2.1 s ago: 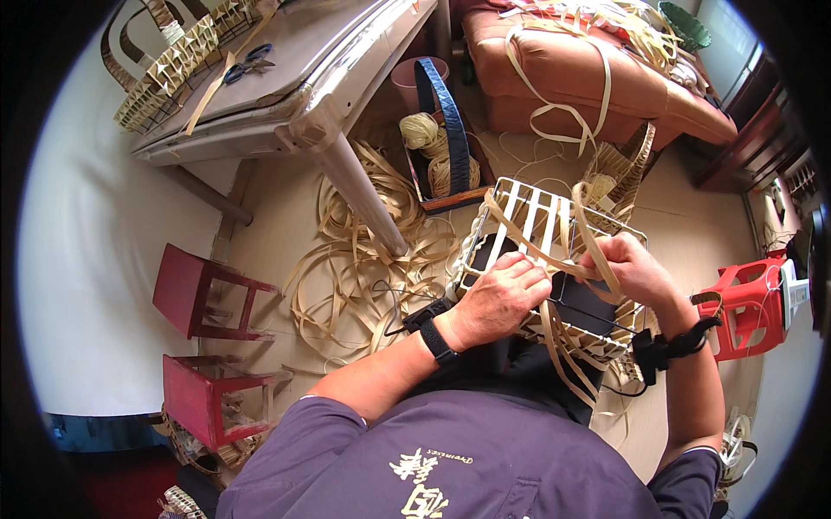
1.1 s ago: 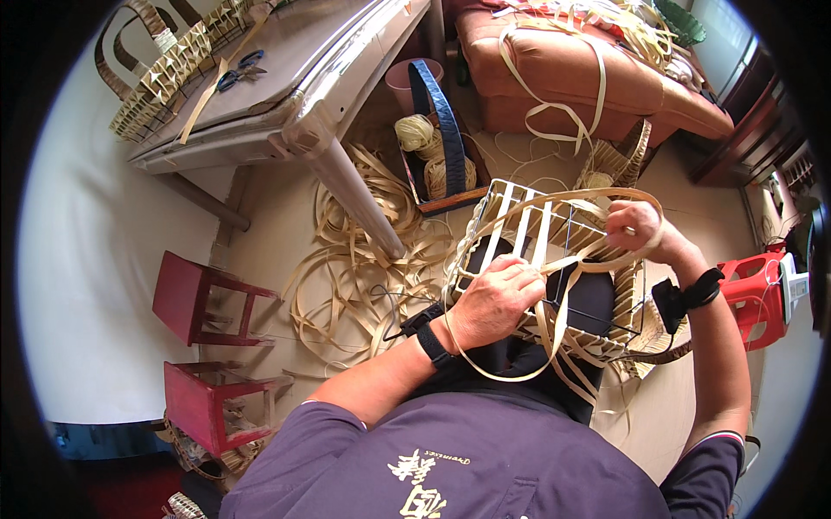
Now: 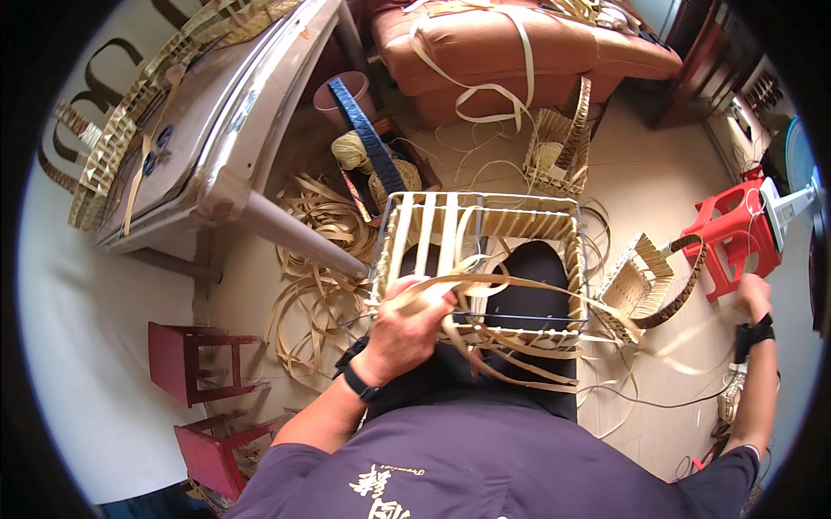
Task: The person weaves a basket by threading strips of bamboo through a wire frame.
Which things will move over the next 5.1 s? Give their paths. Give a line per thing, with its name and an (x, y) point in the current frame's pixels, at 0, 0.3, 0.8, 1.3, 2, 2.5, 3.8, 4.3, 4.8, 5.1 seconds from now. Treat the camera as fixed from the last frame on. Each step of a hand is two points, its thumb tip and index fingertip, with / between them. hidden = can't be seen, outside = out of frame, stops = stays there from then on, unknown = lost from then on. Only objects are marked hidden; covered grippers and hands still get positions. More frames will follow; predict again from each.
wire-frame basket, partly woven: (480, 270) (461, 279) (450, 308) (447, 311) (446, 309) (449, 301) (467, 265) stops
long tan bamboo weaving strip: (532, 285) (490, 311) (460, 363) (462, 364) (456, 362) (484, 359) (490, 248) (532, 239) (488, 326) (506, 340)
left hand: (445, 319)/(454, 319) (410, 347)/(414, 345) (387, 387)/(404, 376) (402, 386)/(409, 376) (407, 389)/(404, 378) (408, 388)/(418, 371) (470, 309)/(480, 296) (485, 312)/(485, 303) (478, 306)/(479, 299) (475, 309)/(478, 301)
right hand: (739, 302)/(746, 298) (609, 293)/(607, 283) (540, 307)/(537, 304) (544, 323)/(543, 319) (550, 308)/(550, 304) (553, 234)/(544, 243) (585, 272)/(586, 270) (719, 323)/(716, 306) (509, 335)/(516, 327) (570, 367)/(572, 368)

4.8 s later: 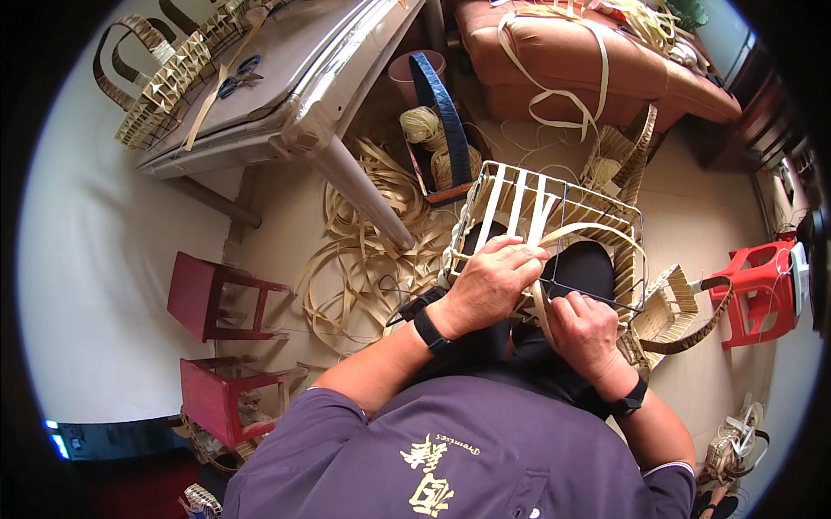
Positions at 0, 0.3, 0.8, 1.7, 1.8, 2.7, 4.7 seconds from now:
long tan bamboo weaving strip: (543, 311) (554, 329) (581, 342) (544, 327) (542, 325) (536, 319) (552, 326)
left hand: (539, 290)/(542, 284) (536, 292)/(541, 285) (533, 295)/(535, 291) (530, 289)/(531, 288) (528, 290)/(529, 287) (526, 290)/(526, 289) (512, 291)/(514, 290)
right hand: (558, 325)/(567, 318) (602, 369)/(605, 369) (652, 412)/(659, 395) (568, 352)/(568, 339) (566, 351)/(565, 346) (557, 347)/(552, 347) (596, 366)/(594, 366)

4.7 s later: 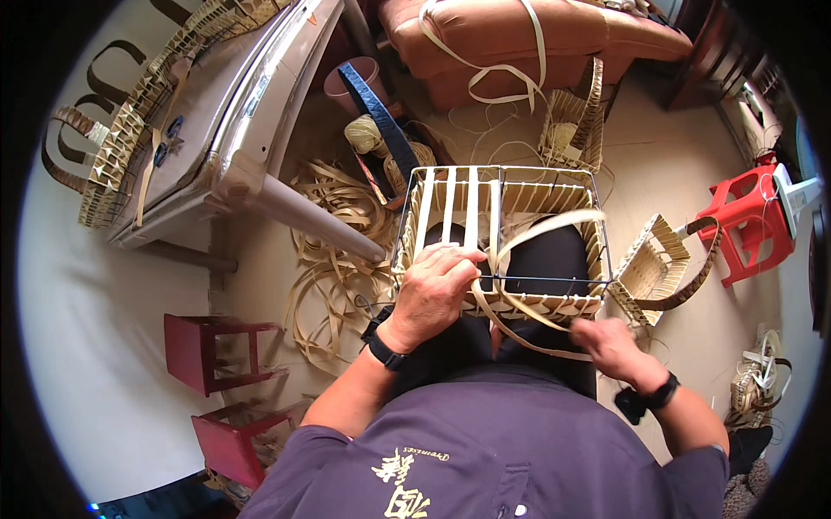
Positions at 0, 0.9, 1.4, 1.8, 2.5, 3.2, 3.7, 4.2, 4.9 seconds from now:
long tan bamboo weaving strip: (532, 314) (532, 310) (560, 360) (517, 318) (492, 332) (552, 366) (516, 337) (553, 344) (515, 329)
left hand: (480, 289)/(481, 287) (486, 289)/(484, 288) (503, 287)/(500, 287) (497, 287)/(497, 285) (501, 300)/(504, 282) (498, 288)/(508, 282) (484, 288)/(497, 280) (494, 291)/(506, 284) (504, 295)/(515, 285)
right hand: (590, 343)/(588, 344) (574, 337)/(576, 342) (695, 365)/(692, 365) (536, 350)/(542, 340) (496, 368)/(511, 379) (708, 391)/(704, 398) (561, 354)/(554, 338) (686, 416)/(686, 415) (526, 357)/(511, 354)

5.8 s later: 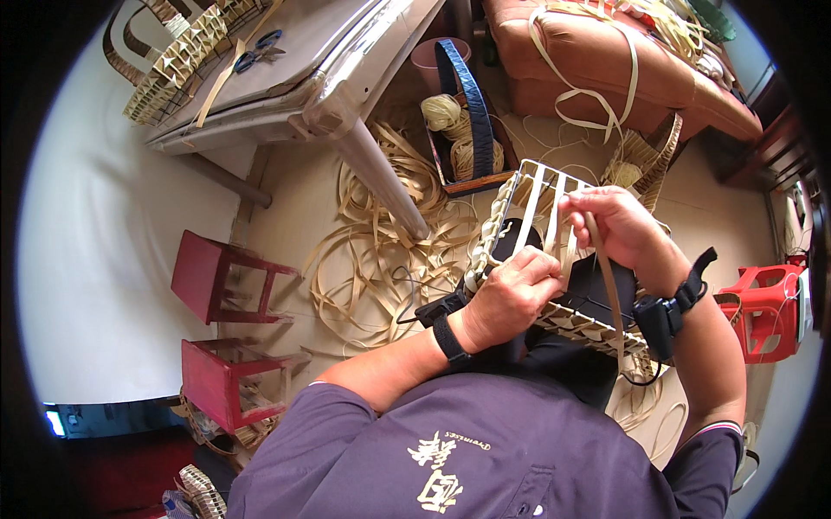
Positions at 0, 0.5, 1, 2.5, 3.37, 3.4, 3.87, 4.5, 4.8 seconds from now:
long tan bamboo weaving strip: (597, 247) (656, 240) (565, 255) (614, 366) (581, 305) (580, 305) (584, 309) (604, 330) (575, 299)
left hand: (566, 305)/(569, 298) (564, 300)/(566, 296) (557, 297)/(558, 289) (553, 298)/(562, 298) (561, 294)/(560, 291) stops
right hand: (581, 207)/(573, 221) (746, 217)/(743, 213) (578, 367)/(565, 310) (648, 497)/(654, 474) (593, 371)/(599, 343) (592, 364)/(600, 338) (614, 369)/(615, 368) (668, 399)/(673, 387) (582, 353)/(595, 281)

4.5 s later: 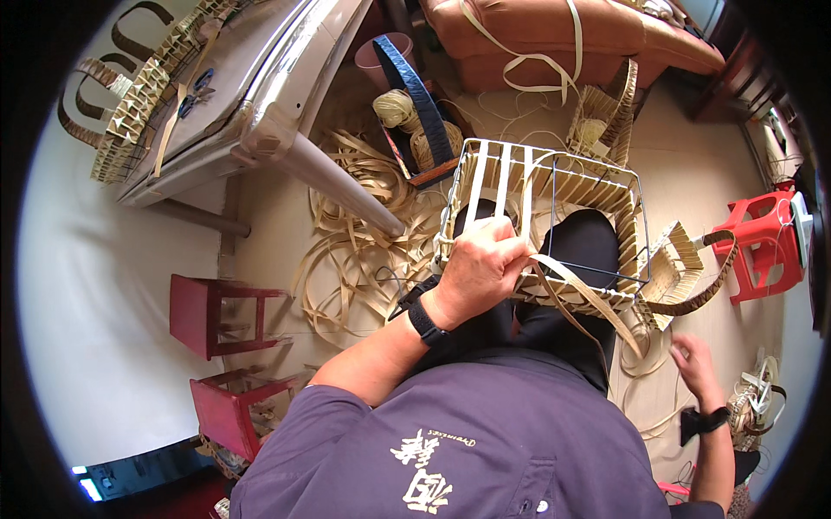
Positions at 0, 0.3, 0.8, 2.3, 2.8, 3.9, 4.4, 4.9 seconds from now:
long tan bamboo weaving strip: (591, 296) (555, 269) (553, 244) (516, 280) (566, 317) (569, 330) (546, 294) (593, 315)
left hand: (540, 273)/(530, 271) (541, 269)/(536, 267) (550, 273)/(547, 260) (524, 266)/(527, 263) (531, 268)/(530, 265) (533, 268)/(534, 267) stops
right hand: (682, 357)/(685, 343) (572, 323)/(568, 247) (579, 232)/(588, 231) (519, 332)/(504, 325) (603, 406)/(598, 404) (652, 370)/(646, 361) (551, 307)/(556, 298) (687, 387)/(690, 390)

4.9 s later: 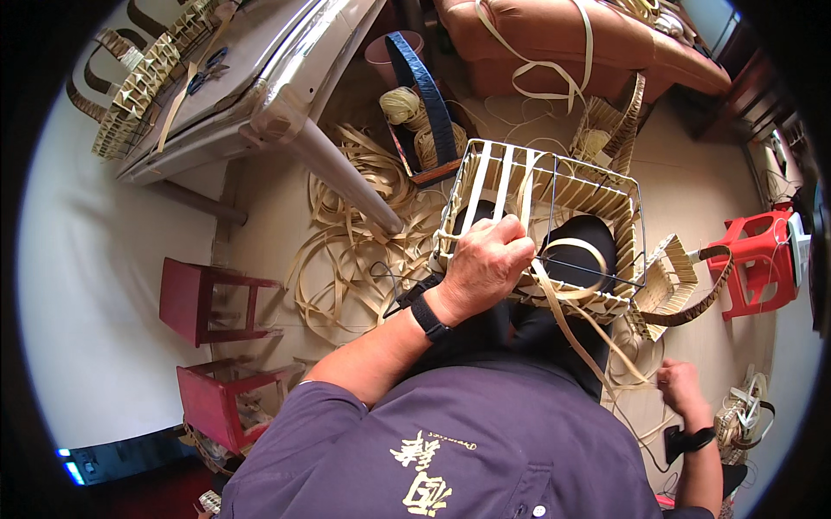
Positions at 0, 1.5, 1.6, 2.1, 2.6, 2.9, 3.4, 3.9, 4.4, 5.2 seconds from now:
long tan bamboo weaving strip: (584, 318) (600, 300) (604, 308) (603, 305) (539, 282) (546, 289) (573, 326) (585, 338) (535, 294) (529, 296)
left hand: (536, 270)/(535, 271) (546, 273)/(561, 265) (544, 273)/(560, 265) (550, 273)/(561, 266) (545, 271)/(561, 263) (550, 272)/(561, 266) (544, 274)/(562, 250) (549, 273)/(569, 264) (543, 269)/(555, 259) (539, 270)/(551, 258)
right hand: (673, 393)/(676, 395) (677, 399)/(662, 374) (681, 407)/(669, 385) (697, 407)/(697, 403) (546, 301)/(558, 298) (560, 302)/(570, 302) (637, 392)/(632, 392) (696, 419)/(697, 413) (536, 327)/(554, 307) (537, 309)/(535, 288)

